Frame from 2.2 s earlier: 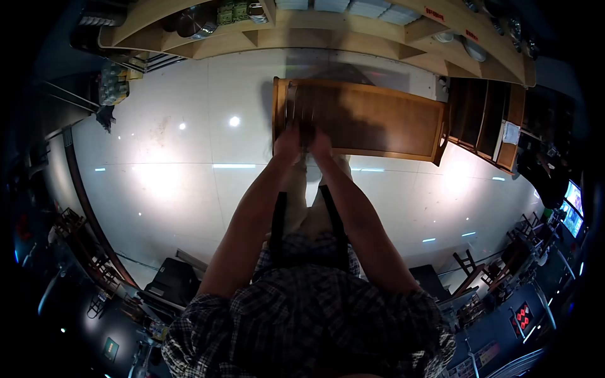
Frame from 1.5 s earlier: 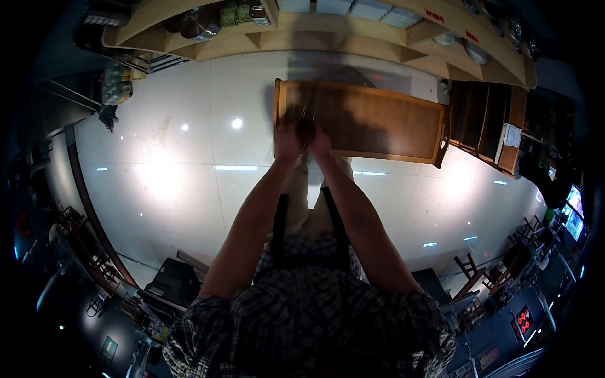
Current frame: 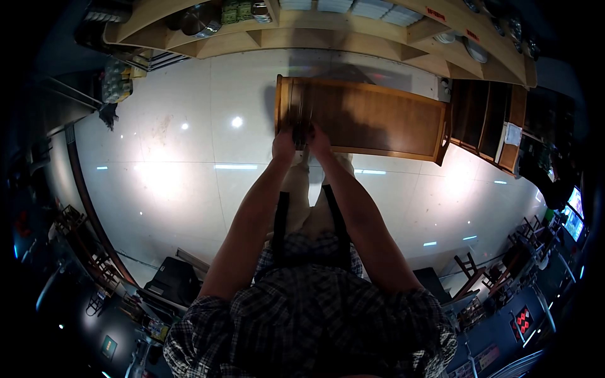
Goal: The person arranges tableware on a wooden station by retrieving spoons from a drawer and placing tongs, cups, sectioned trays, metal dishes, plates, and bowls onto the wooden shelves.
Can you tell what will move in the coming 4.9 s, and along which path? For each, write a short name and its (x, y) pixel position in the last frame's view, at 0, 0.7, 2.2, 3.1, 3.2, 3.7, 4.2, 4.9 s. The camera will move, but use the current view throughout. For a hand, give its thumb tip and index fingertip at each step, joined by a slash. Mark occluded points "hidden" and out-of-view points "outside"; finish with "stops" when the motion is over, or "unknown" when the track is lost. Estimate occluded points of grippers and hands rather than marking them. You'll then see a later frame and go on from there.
left hand: (290, 132)/(293, 127) (291, 136)/(293, 130) (493, 175)/(491, 177) (539, 187)/(535, 188) (542, 186)/(538, 187) (548, 163)/(547, 161) (551, 162)/(551, 159) (546, 176)/(549, 169)
right hand: (306, 135)/(310, 120) (315, 136)/(318, 124) (489, 208)/(482, 208) (526, 211)/(526, 210) (530, 207)/(530, 206) (548, 174)/(549, 170) (544, 152)/(546, 145) (542, 166)/(541, 159)

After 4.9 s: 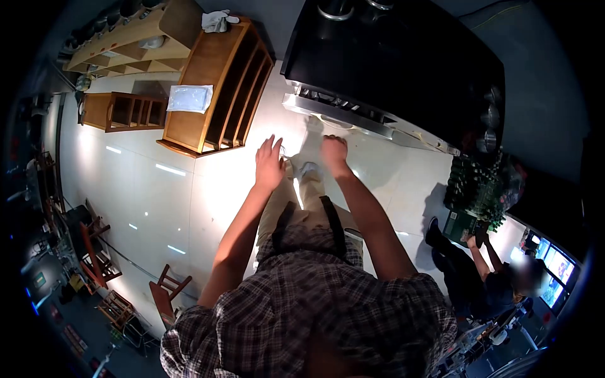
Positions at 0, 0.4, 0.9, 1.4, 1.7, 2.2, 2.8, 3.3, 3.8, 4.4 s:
metal cutlery drawer: (338, 107) (335, 109) (331, 127) (330, 132) stops
left hand: (281, 160)/(280, 139) (308, 139)/(315, 118) (299, 161)/(305, 152) (296, 173)/(300, 164) (303, 171)/(302, 161) (307, 168)/(303, 154) stops
right hand: (325, 153)/(326, 139) (346, 144)/(353, 126) (341, 172)/(342, 166) (337, 178)/(337, 175) (346, 147)/(350, 137) (324, 153)/(329, 137) (334, 158)/(336, 153) (346, 145)/(343, 136) (341, 136)/(344, 128) (339, 140)/(342, 134)

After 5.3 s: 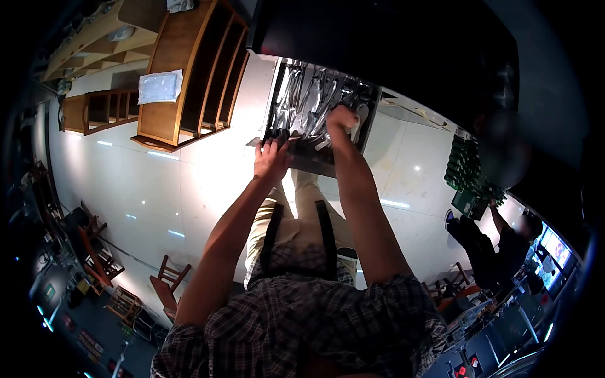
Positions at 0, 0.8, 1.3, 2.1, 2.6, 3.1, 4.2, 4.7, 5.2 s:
metal cutlery drawer: (320, 112) (321, 115) (321, 115) (321, 115) (321, 115) (321, 115) (322, 99) (328, 80) (328, 77)
small metal ladle: (337, 111) (330, 132) (287, 128) (286, 131) (290, 131) (289, 136) (285, 127) (259, 130) (259, 136)
white serving spoon: (351, 125) (351, 125) (351, 125) (344, 125) (343, 127) (336, 162) (342, 138) (327, 108) (321, 102)
left hand: (290, 157)/(287, 140) (300, 158)/(303, 134) (270, 166)/(273, 141) (268, 166)/(271, 143) (272, 166)/(273, 145) (273, 162)/(272, 154) (277, 138)/(283, 127) (248, 153)/(247, 140) (247, 159)/(248, 148)
right hand: (341, 110)/(343, 111) (311, 142)/(309, 140) (338, 147)/(342, 140) (328, 138)/(330, 131) (336, 136)/(337, 129) (342, 167)/(343, 159) (344, 149)/(354, 138) (326, 117)/(323, 100) (325, 103)/(324, 87)

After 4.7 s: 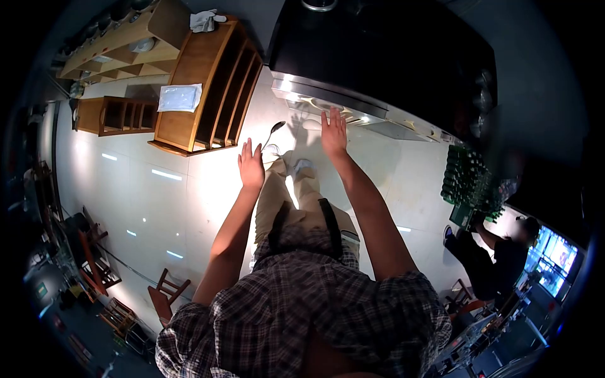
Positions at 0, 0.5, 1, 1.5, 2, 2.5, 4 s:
small metal ladle: (270, 135) (270, 140) (257, 140) (192, 159) (132, 206) (102, 179) (69, 132)
white serving spoon: (327, 118) (322, 113) (308, 133) (194, 168) (119, 211) (89, 183) (71, 112)
left hand: (260, 154)/(260, 143) (259, 160)/(260, 151) (249, 166)/(249, 160) (193, 182)/(197, 182) (133, 220)/(137, 216) (100, 192)/(104, 191) (65, 132)/(66, 129)
right hand: (326, 127)/(324, 112) (325, 116)/(324, 102) (313, 140)/(315, 137) (205, 160)/(201, 165) (130, 206)/(132, 208) (97, 184)/(99, 184) (75, 114)/(76, 113)

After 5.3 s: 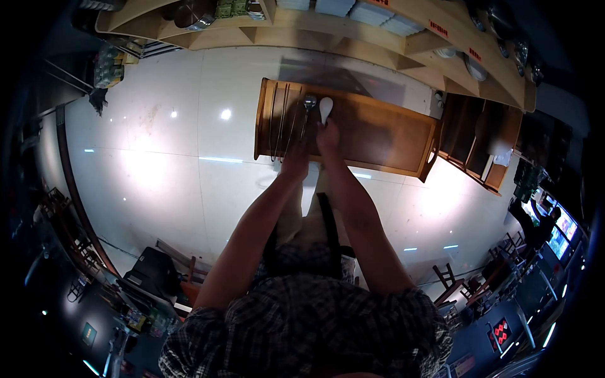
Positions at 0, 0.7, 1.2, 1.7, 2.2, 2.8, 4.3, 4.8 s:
left hand: (303, 159)/(307, 141) (304, 161)/(310, 143) (307, 157)/(313, 143) (302, 153)/(304, 149) (311, 150)/(312, 149) (278, 185)/(278, 183) (113, 71)/(112, 67) unknown
right hand: (315, 122)/(321, 122) (315, 130)/(325, 123) (316, 139)/(328, 128) (348, 159)/(353, 153) (373, 175)/(365, 177) (358, 172)/(354, 176) (173, 59)/(163, 54) (149, 28)/(147, 29)

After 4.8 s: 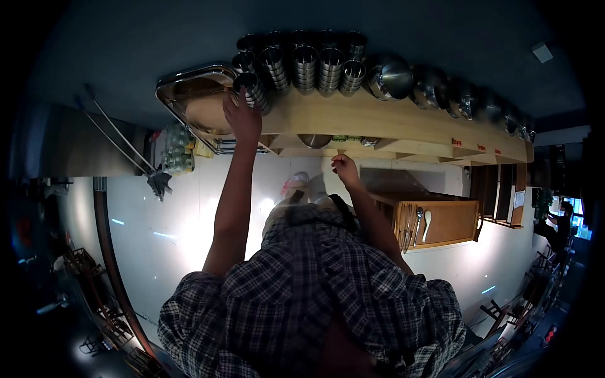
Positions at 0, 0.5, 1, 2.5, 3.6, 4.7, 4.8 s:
steel cup: (247, 85) (244, 84) (272, 113) (290, 136) (381, 284) (416, 284) (412, 277)
left hand: (256, 106)/(244, 89) (253, 94)/(250, 86) (271, 129)/(269, 114) (286, 152)/(273, 121) (374, 290)/(380, 280) (408, 291)/(412, 282) (404, 284)/(407, 275)
right hand: (335, 161)/(332, 160) (325, 152)/(322, 151) (278, 128)/(288, 98) (288, 155)/(292, 150) (373, 295)/(395, 279) (411, 290)/(422, 276) (408, 282)/(418, 269)

